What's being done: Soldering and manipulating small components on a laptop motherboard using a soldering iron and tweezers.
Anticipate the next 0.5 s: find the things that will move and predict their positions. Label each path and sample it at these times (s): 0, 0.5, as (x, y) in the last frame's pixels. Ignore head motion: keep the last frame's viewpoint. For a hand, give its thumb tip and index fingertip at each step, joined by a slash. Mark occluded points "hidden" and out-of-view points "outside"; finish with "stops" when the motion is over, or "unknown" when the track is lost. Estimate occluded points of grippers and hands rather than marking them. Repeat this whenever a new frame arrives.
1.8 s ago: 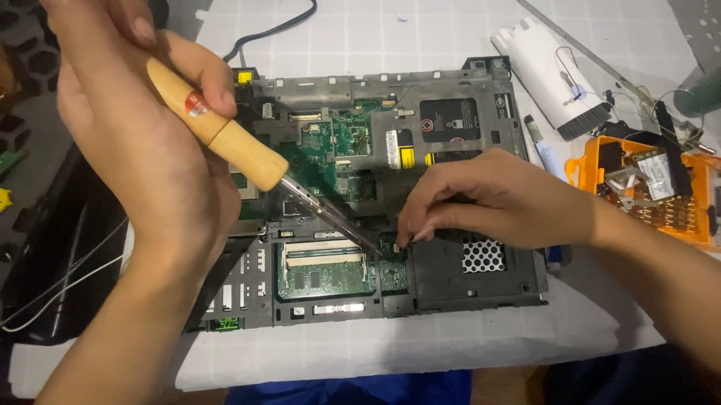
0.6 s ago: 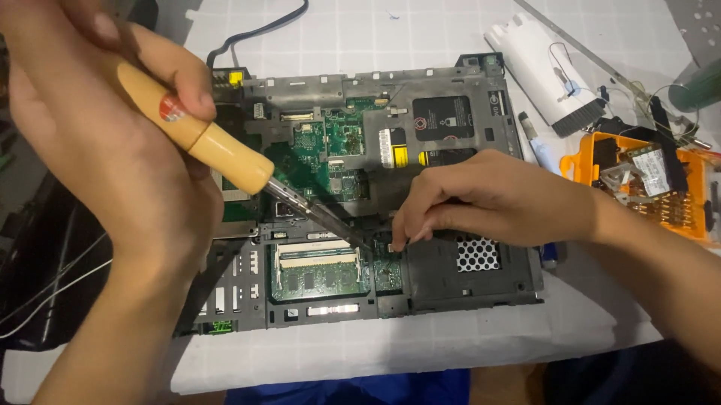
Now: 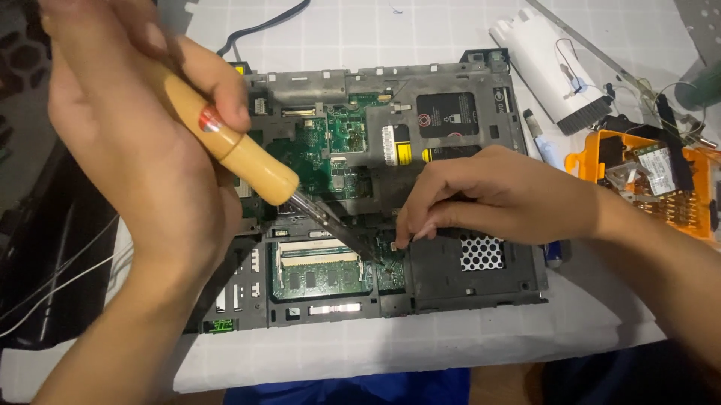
soldering iron with wooden handle: (261, 173) (289, 189)
left hand: outside/(151, 62) (122, 21)/(205, 83)

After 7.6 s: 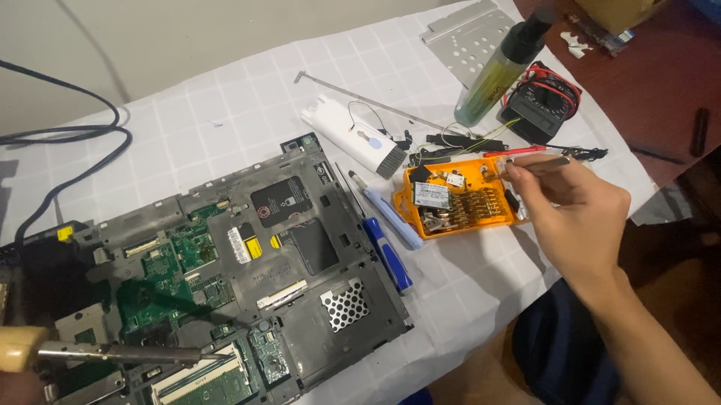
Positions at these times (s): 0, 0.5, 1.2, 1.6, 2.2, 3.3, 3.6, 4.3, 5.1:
metal tweezers: (534, 165) (527, 174) (373, 171) (207, 189) (204, 181) (210, 165) (222, 156) (186, 187) (190, 188)
small amber lump of rosin: (488, 172) (488, 172) (341, 215) (185, 244) (174, 234) (177, 209) (186, 195) (157, 235) (165, 238)
right hand: (516, 169)/(518, 163) (509, 174)/(506, 170) (360, 178)/(358, 174) (187, 205)/(190, 198) (181, 195)/(186, 196) (194, 174)/(194, 174) (204, 163)/(207, 155) (166, 200)/(165, 198) (170, 203)/(171, 203)

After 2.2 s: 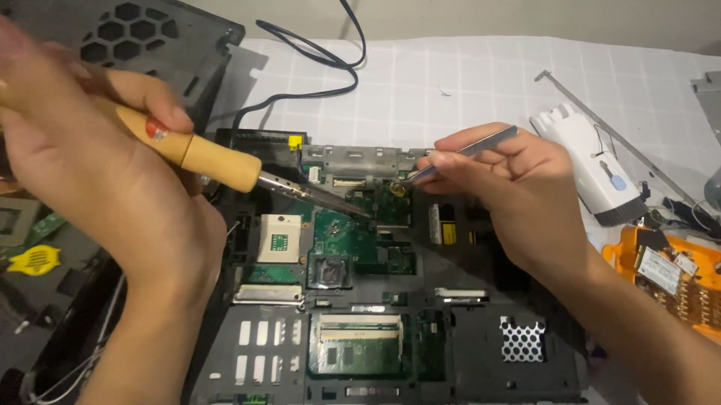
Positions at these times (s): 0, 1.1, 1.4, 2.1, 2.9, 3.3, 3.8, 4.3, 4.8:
soldering iron with wooden handle: (230, 168) (224, 157) (210, 154) (213, 153) (258, 158) (249, 152) (249, 152) (243, 149) (205, 97)
metal tweezers: (462, 154) (469, 139) (475, 134) (451, 154) (443, 154) (442, 153) (443, 152) (442, 148) (488, 128)
small amber lump of rosin: (398, 189) (408, 166) (414, 155) (394, 185) (390, 189) (387, 186) (387, 186) (386, 182) (402, 168)
left hand: (13, 45)/(95, 99) (119, 112)/(167, 127) (123, 121)/(148, 121) (122, 110)/(148, 119) (129, 67)/(193, 132) (128, 74)/(187, 126) (131, 69)/(187, 126) (112, 60)/(142, 101) (50, 42)/(101, 53)
right hand: (437, 159)/(429, 159) (454, 143)/(443, 140) (461, 134)/(455, 126) (430, 158)/(423, 155) (421, 161)/(415, 160) (421, 162)/(418, 157) (424, 158)/(423, 152) (426, 156)/(424, 149) (464, 145)/(462, 142)

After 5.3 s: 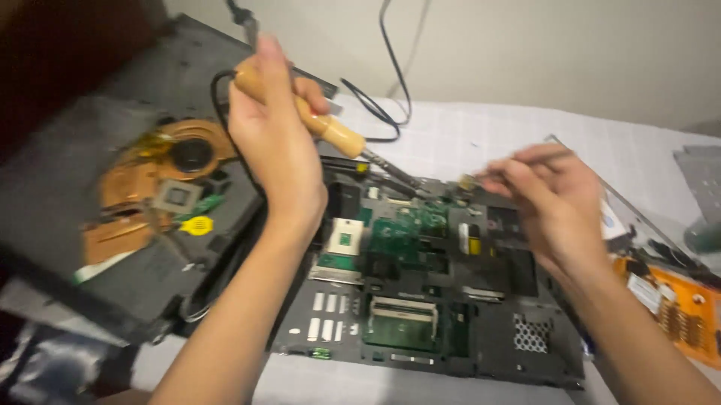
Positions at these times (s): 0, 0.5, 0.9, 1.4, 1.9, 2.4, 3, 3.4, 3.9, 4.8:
soldering iron with wooden handle: (340, 136) (363, 161) (364, 162) (360, 160) (359, 161) (359, 163) (352, 161) stops
metal tweezers: (523, 164) (496, 179) (497, 183) (495, 184) (496, 183) (496, 184) (496, 185) (490, 187) (487, 188) (496, 181)
small amber lump of rosin: (466, 182) (449, 200) (452, 204) (449, 207) (451, 204) (450, 204) (450, 204) (444, 208) (441, 210) (449, 200)
left hand: (263, 54)/(279, 78) (305, 92)/(310, 114) (316, 103)/(314, 123) (313, 102)/(312, 119) (314, 102)/(315, 120) (313, 106)/(321, 134) (303, 114)/(310, 136) (303, 119)/(310, 139) (308, 122)/(313, 139) (308, 124)/(315, 141)
right hand: (506, 171)/(511, 159) (483, 185)/(483, 179) (486, 187)/(485, 180) (483, 189)/(483, 183) (481, 188)/(483, 182) (482, 188)/(482, 182) (481, 186)/(482, 181) (474, 191)/(475, 186) (470, 192)/(471, 186) (481, 185)/(481, 179)

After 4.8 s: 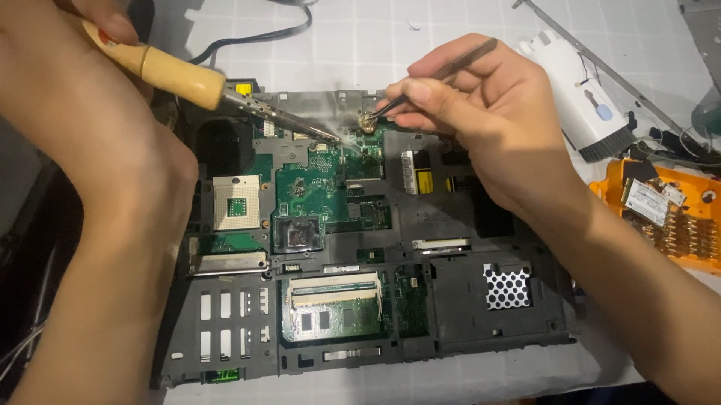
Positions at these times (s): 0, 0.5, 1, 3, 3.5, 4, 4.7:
soldering iron with wooden handle: (191, 81) (195, 79) (194, 78) (178, 85) (176, 86) (173, 88) (195, 69)
metal tweezers: (434, 78) (423, 91) (421, 93) outside outside outside (443, 55)
small amber lump of rosin: (367, 121) (361, 136) (360, 138) outside outside hidden hidden
left hand: (69, 19)/(96, 51) (74, 18)/(96, 49) (81, 25)/(103, 47) (141, 62)/(155, 22) unknown
right hand: (411, 89)/(412, 78) (397, 103)/(398, 94) (394, 105)/(398, 97) outside outside outside (420, 66)/(413, 63)

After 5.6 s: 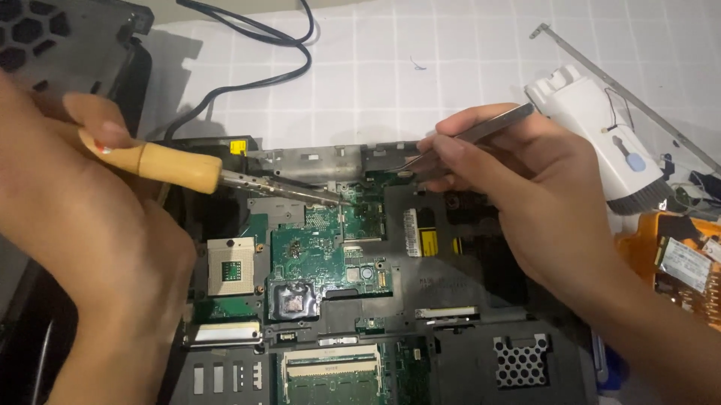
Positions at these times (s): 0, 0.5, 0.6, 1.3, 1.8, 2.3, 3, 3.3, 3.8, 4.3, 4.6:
soldering iron with wooden handle: (188, 169) (175, 166) (174, 166) (174, 171) (188, 172) (185, 171) (173, 166) (182, 168) (173, 162) (195, 165) (173, 163)
metal tweezers: (466, 137) (418, 181) (416, 182) (419, 183) (424, 180) (417, 187) (417, 202) (417, 201) (416, 200) (419, 216) (417, 211)
left hand: (24, 96)/(49, 159) (12, 122)/(48, 141) (11, 122)/(39, 135) (28, 127)/(69, 154) (36, 110)/(74, 153) (31, 115)/(66, 144) (36, 131)/(76, 146) (31, 118)/(78, 147) (32, 123)/(65, 145) outside/(27, 100) outside/(10, 105)
right hand: (445, 146)/(434, 139) (399, 204)/(397, 186) (399, 204)/(396, 187) (403, 199)/(396, 187) (406, 195)/(405, 181) (398, 202)/(395, 191) (401, 215)/(395, 203) (399, 213)/(397, 203) (402, 211)/(399, 202) (410, 222)/(394, 213) (407, 219)/(392, 211)

